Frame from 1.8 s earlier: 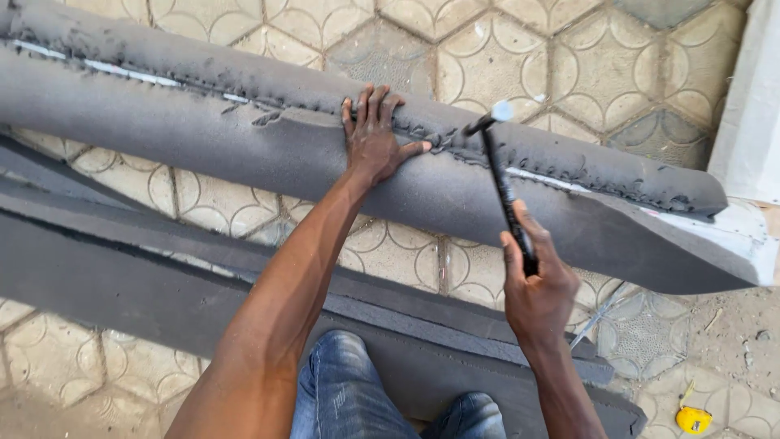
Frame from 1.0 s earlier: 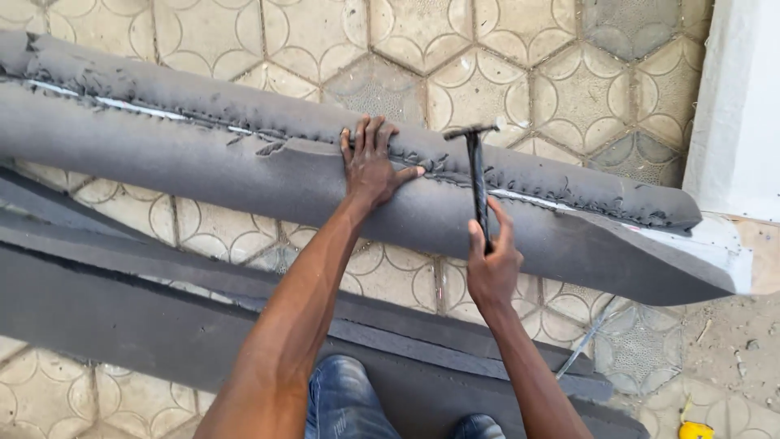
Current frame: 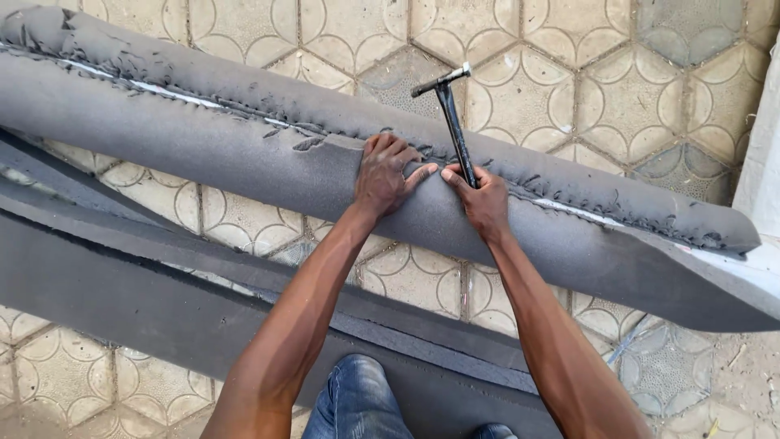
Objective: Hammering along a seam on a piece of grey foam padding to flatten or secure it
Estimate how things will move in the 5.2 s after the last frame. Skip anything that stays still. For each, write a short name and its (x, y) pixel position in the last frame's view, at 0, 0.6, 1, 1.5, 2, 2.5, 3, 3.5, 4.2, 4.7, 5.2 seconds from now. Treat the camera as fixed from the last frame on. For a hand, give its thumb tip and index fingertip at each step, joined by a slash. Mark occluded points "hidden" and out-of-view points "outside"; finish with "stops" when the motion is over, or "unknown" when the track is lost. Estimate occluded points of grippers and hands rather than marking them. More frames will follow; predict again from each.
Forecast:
black-handled tack hammer: (453, 124) (491, 156) outside (478, 202) (541, 196) (613, 323) (490, 211) (521, 202) (486, 202) (473, 206) (452, 123)
left hand: (437, 169)/(418, 161) (433, 165)/(417, 125) stops
right hand: (442, 172)/(450, 168) (504, 202)/(480, 216) outside (487, 251)/(492, 214) (502, 257)/(530, 235) (641, 408)/(581, 393) (497, 262)/(507, 224) (512, 253)/(535, 226) (489, 253)/(495, 227) (485, 247)/(493, 226) (437, 168)/(442, 167)

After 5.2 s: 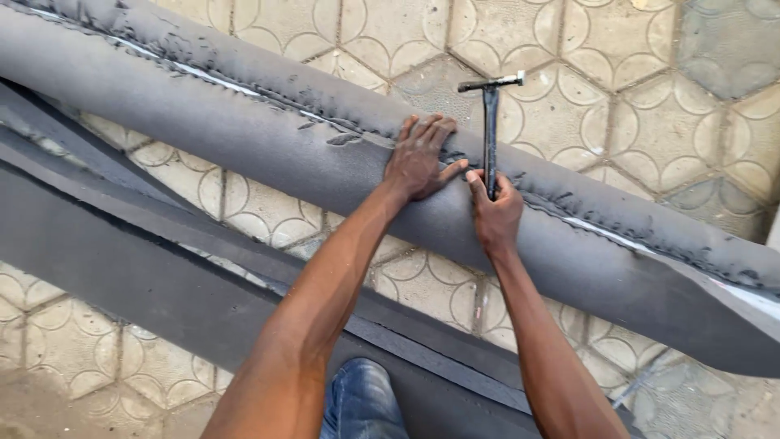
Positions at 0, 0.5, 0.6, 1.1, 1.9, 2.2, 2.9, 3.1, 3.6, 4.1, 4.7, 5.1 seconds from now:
black-handled tack hammer: (490, 132) (481, 131) (481, 127) (485, 130) (490, 203) (473, 203) (512, 226) (691, 365) (504, 213) (560, 195) (456, 124) (442, 122)
left hand: (466, 166)/(456, 131) (441, 180)/(427, 154) (444, 176)/(426, 155) (442, 167)/(425, 154) (433, 166)/(427, 130) (434, 165)/(428, 130) (432, 163)/(428, 128) (434, 163)/(429, 126) (435, 165)/(428, 128) (435, 164)/(427, 128) (436, 163)/(427, 125) (426, 145)/(427, 125)
right hand: (470, 175)/(474, 175) (450, 176)/(468, 179) (452, 173)/(469, 178) (478, 183)/(484, 190) (500, 249)/(509, 216) (485, 250)/(487, 220) (541, 296)/(528, 251) outside/(626, 422) (513, 262)/(525, 228) (535, 262)/(566, 238) (445, 171)/(452, 163) (420, 173)/(439, 165)

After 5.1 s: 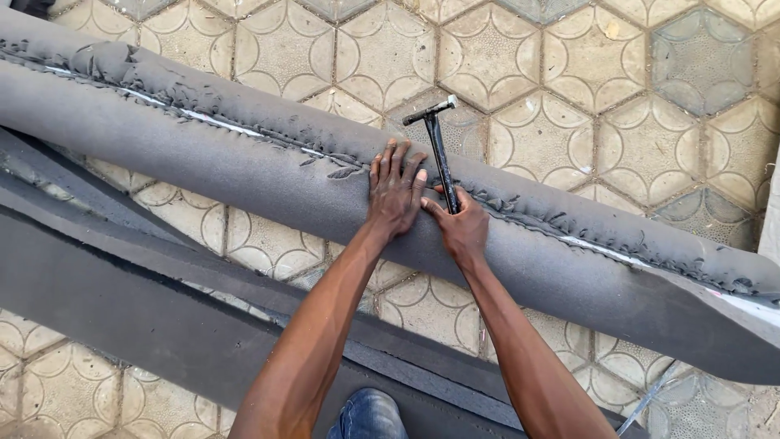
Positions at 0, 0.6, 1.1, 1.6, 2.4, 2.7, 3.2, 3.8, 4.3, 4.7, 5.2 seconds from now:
black-handled tack hammer: (439, 154) (437, 156) (439, 157) (555, 162) (567, 177) (568, 186) (555, 181) stops
left hand: (425, 175)/(424, 156) (424, 187)/(403, 181) (428, 185)/(430, 158) (426, 186)/(432, 152) (425, 183)/(431, 146) (425, 178)/(432, 140) (425, 173)/(438, 134) stops
right hand: (421, 202)/(438, 193) (420, 199)/(438, 194) (421, 202)/(439, 194) (546, 201)/(560, 207) (565, 208)/(576, 216) (564, 215)/(576, 224) (555, 211)/(563, 222) (556, 206)/(564, 214) stops

